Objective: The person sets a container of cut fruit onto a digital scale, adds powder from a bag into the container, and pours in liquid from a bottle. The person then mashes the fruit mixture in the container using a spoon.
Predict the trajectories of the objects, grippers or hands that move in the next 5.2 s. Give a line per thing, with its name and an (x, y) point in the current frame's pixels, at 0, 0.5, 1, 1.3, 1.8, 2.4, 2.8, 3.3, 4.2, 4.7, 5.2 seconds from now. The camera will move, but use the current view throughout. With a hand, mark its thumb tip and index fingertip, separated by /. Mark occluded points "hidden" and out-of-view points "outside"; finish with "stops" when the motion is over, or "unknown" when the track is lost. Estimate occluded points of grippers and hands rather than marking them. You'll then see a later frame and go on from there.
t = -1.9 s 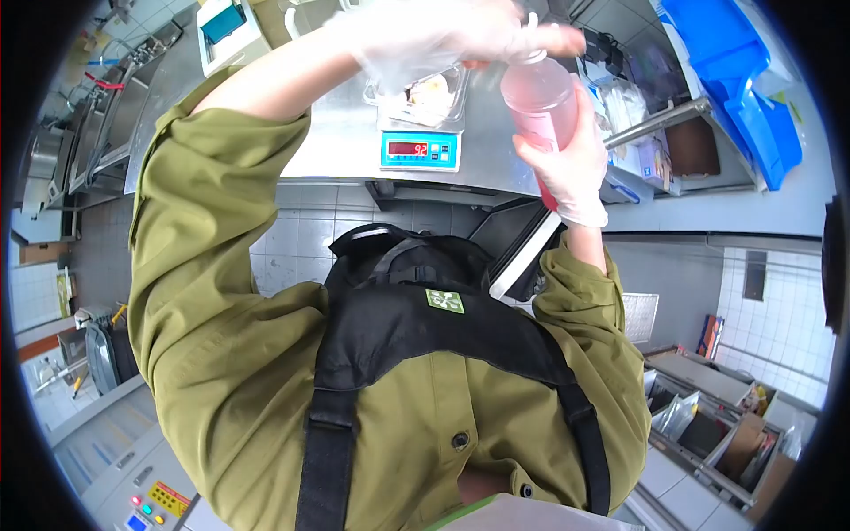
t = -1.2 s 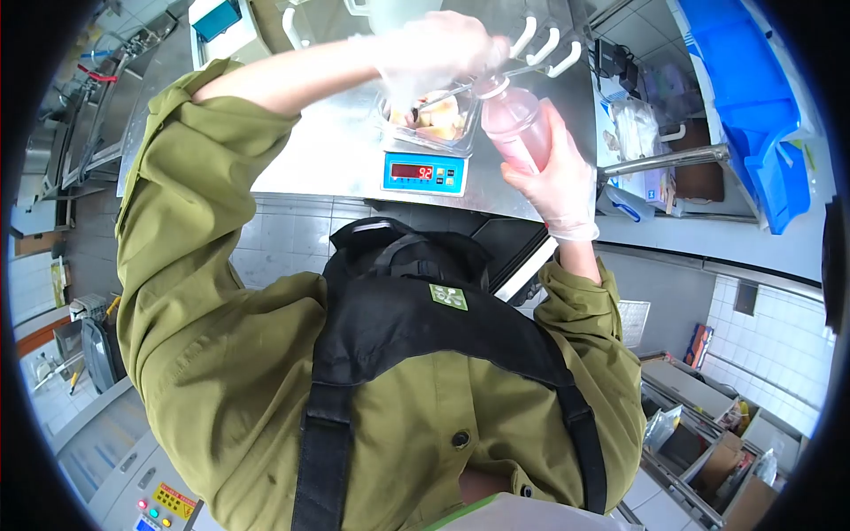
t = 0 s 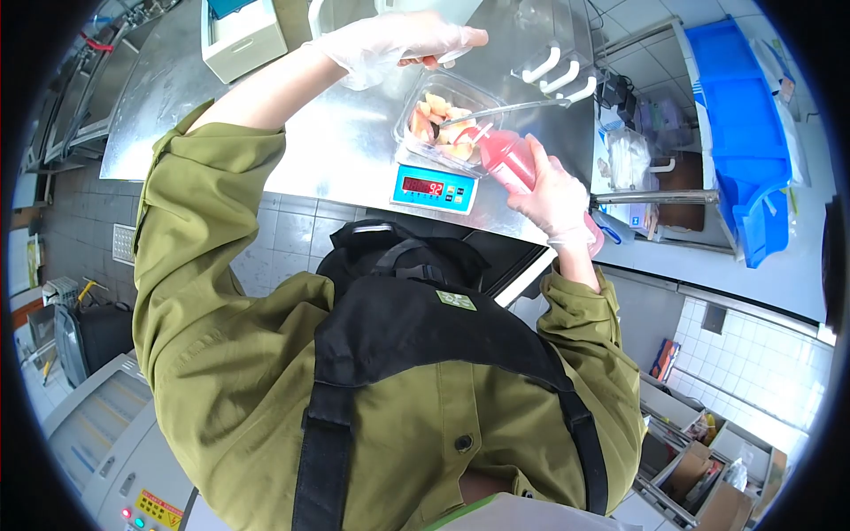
bottle of pink liquid: (526, 173) (538, 179) (535, 177) (539, 173) (564, 243) (547, 259) (506, 341) (357, 342) (417, 240) hidden hidden
white bottle cap: (449, 58) (457, 60) (488, 89) (516, 102) (561, 179) (545, 228) (519, 374) (453, 282) (419, 235) hidden hidden
steel refrigerator door: (511, 265) (511, 265) (511, 265) (511, 265) (511, 265) (511, 265) (511, 265) (511, 265) (501, 290) (479, 292) (450, 271)
left hand: (490, 42)/(439, 62) (491, 46)/(444, 64) (504, 82)/(475, 95) (535, 103)/(519, 110) (559, 195)/(561, 165) (551, 247)/(547, 207) (488, 381)/(547, 348) (335, 326)/(335, 329) (414, 222)/(414, 224) (395, 214)/(398, 219) (300, 266)/(303, 272)
right hand: (520, 198)/(534, 139) (528, 201)/(546, 144) (522, 193)/(547, 138) (527, 193)/(561, 137) (560, 271)/(565, 193) (541, 290)/(553, 222) (510, 358)/(458, 328) (374, 359)/(353, 324) (484, 322)/(508, 328) (483, 320)/(504, 325) (440, 292)/(442, 291)

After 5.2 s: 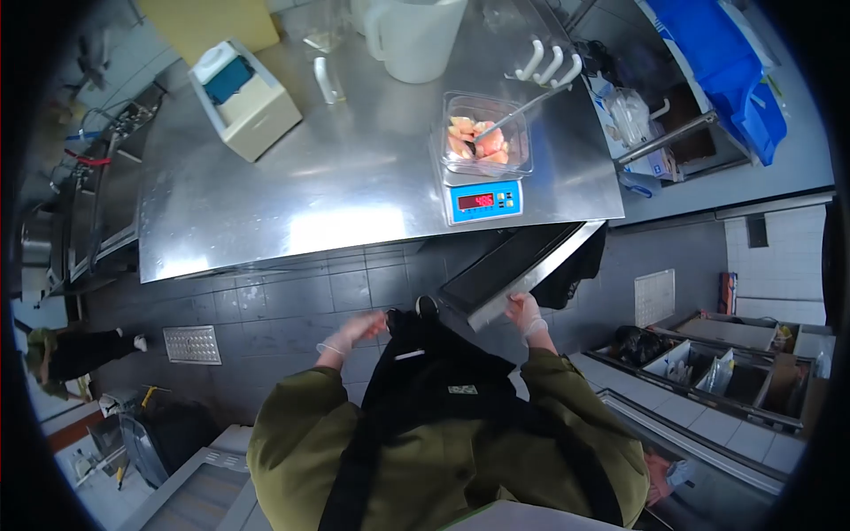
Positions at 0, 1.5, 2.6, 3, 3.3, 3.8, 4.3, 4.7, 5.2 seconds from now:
clear plastic container of cut fruit: (485, 137) (325, 175) (331, 178) stops
long metal spoon: (521, 110) (370, 167) (364, 138) (359, 138) (342, 132) (250, 168) stops
left hand: (381, 310)/(384, 316) (301, 199)/(299, 208) (333, 175)/(332, 180) (330, 175)/(337, 178) (326, 174)/(327, 177) (323, 175)/(329, 172) (320, 167)/(324, 173) (314, 177)/(321, 180) (316, 179)/(325, 181)
right hand: (516, 295)/(518, 293) (368, 167)/(356, 163) (377, 148)/(373, 146) (379, 148)/(375, 157) (353, 173)/(364, 189) (316, 175)/(312, 171) (321, 164)/(321, 167) (311, 170)/(310, 175) (316, 177)/(316, 179)

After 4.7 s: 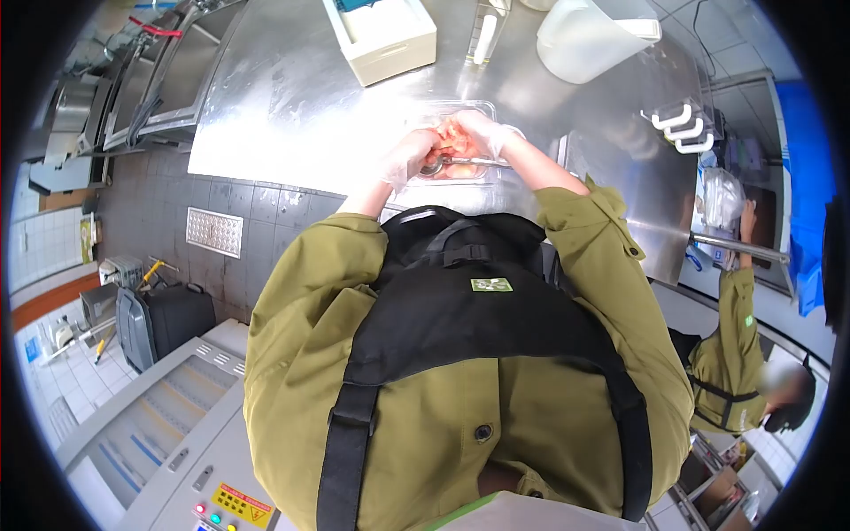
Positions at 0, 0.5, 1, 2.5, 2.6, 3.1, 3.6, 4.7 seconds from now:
left hand: (440, 138)/(446, 144) (443, 142)/(448, 146) (454, 163)/(449, 156) (448, 130)/(448, 137) (447, 131)/(447, 137) (443, 139)/(449, 146) (451, 136)/(449, 144) (436, 139)/(440, 144)
right hand: (441, 131)/(439, 135) (440, 137)/(436, 137) (448, 144)/(448, 132) (449, 155)/(438, 133) (449, 154)/(434, 129) (449, 148)/(436, 138) (445, 138)/(446, 142) (445, 152)/(445, 151)

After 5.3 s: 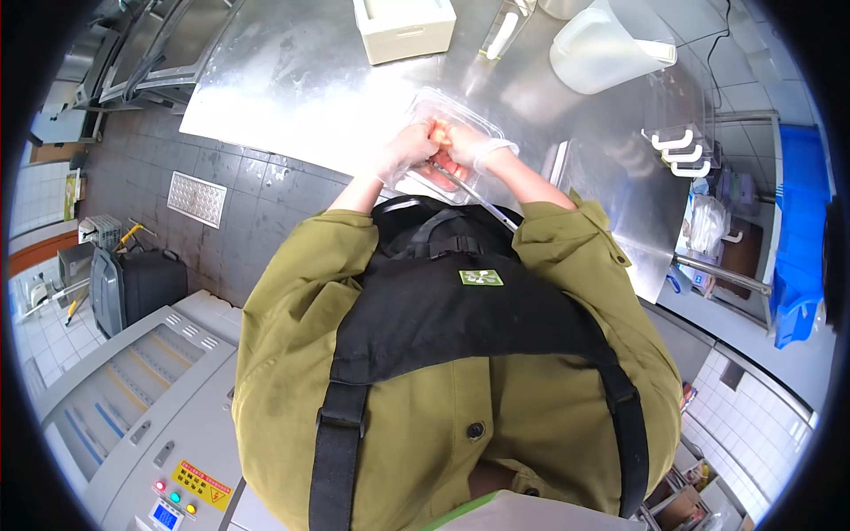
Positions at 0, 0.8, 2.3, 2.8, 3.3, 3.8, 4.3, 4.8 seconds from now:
left hand: (438, 138)/(441, 135) (445, 140)/(444, 136) (442, 142)/(451, 143) (439, 139)/(446, 140) (435, 143)/(433, 133) (447, 147)/(439, 136) (441, 163)/(438, 152) (445, 130)/(438, 134)
right hand: (443, 146)/(446, 145) (446, 142)/(446, 129) (448, 145)/(444, 135) (454, 145)/(452, 140) (434, 122)/(442, 123) (443, 124)/(449, 130) (454, 162)/(452, 147) (449, 145)/(451, 142)

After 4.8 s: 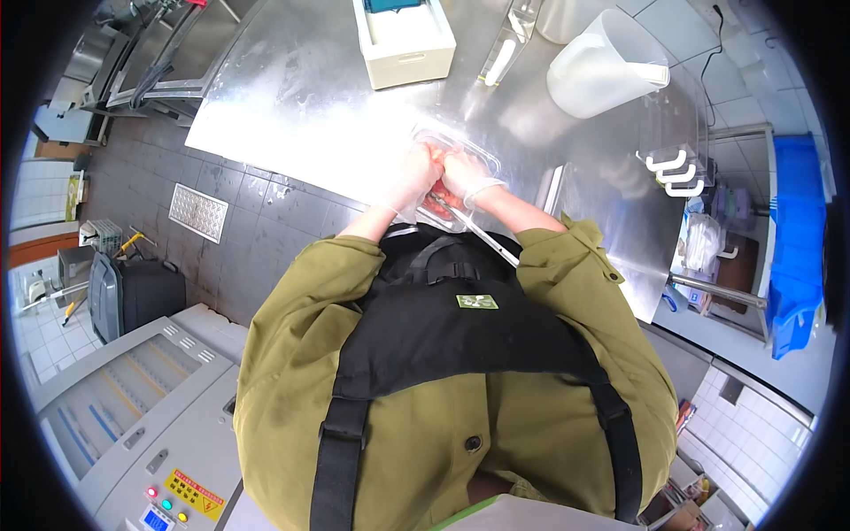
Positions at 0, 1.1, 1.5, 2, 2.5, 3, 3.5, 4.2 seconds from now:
left hand: (443, 156)/(437, 159) (440, 162)/(441, 167) (442, 159)/(448, 170) (433, 162)/(430, 159) (438, 200)/(430, 200) (452, 208)/(440, 200) (455, 217)/(452, 217) (429, 201)/(433, 200)
right hand: (447, 171)/(449, 168) (442, 178)/(439, 169) (436, 165)/(430, 169) (432, 171)/(436, 165) (432, 162)/(433, 158) (442, 178)/(444, 172) (437, 183)/(432, 179) (449, 196)/(444, 195)

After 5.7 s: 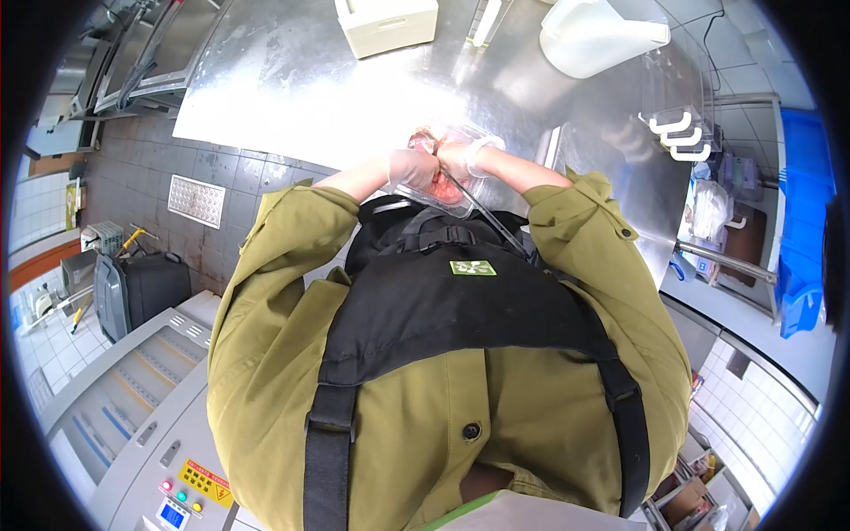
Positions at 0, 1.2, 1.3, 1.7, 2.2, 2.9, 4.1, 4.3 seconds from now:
left hand: (429, 191)/(425, 184) (424, 145)/(423, 137) (428, 138)/(426, 131) (424, 153)/(428, 151) (426, 128)/(426, 132) (430, 132)/(431, 136) (435, 141)/(440, 148) (430, 133)/(438, 137)
right hand: (450, 179)/(445, 176) (430, 141)/(428, 135) (433, 142)/(434, 141) (434, 138)/(436, 142) (432, 139)/(432, 140) (436, 143)/(437, 144) (437, 142)/(429, 140) (443, 150)/(441, 148)

